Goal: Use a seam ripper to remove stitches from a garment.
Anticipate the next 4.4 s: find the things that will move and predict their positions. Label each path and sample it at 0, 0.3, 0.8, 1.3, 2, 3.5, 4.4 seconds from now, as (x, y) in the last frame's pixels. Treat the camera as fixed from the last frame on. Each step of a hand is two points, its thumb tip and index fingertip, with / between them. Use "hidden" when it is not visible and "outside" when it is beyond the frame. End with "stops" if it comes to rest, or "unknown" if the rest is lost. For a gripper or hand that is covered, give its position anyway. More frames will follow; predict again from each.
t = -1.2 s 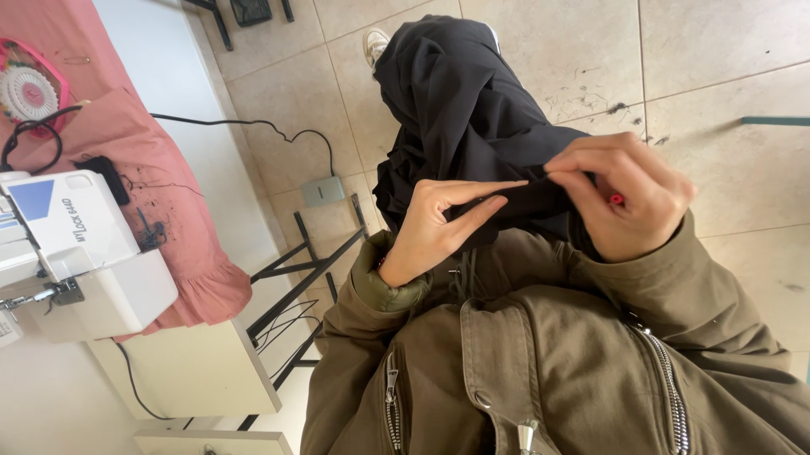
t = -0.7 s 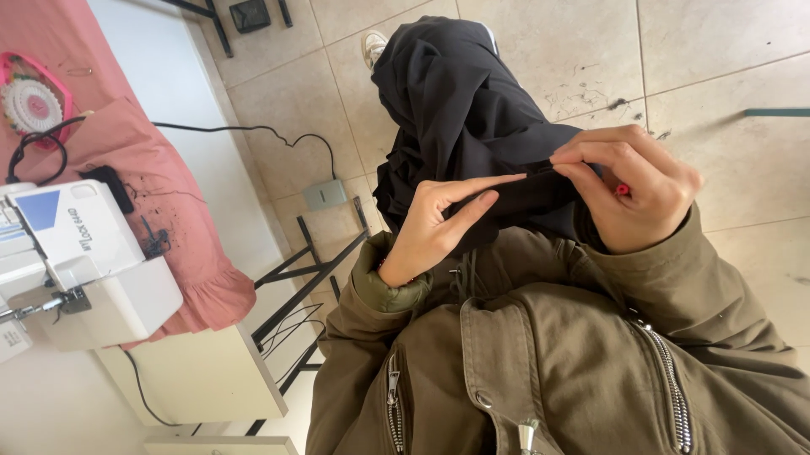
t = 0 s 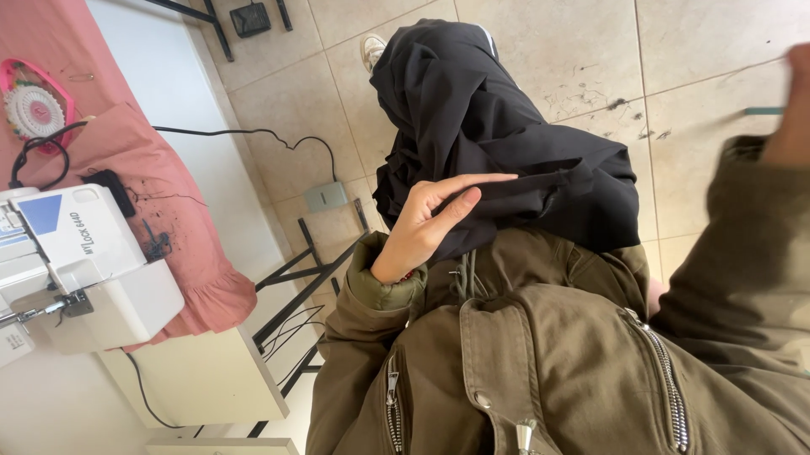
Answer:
red seam ripper: (750, 120) (796, 97) (588, 171) (573, 210) (727, 114) (786, 96) (540, 179)
left hand: (479, 195)/(507, 181) (475, 190)/(500, 177) (483, 177)/(474, 140) (503, 193)/(501, 184) (495, 209)/(491, 206) (463, 232)/(452, 221) (449, 228)/(453, 218)
right hand: (725, 109)/(732, 111) (730, 95)/(720, 92) (553, 174)/(546, 177) (521, 198)/(539, 176) (670, 88)/(681, 85) (759, 84)/(765, 74) (504, 217)/(501, 199)

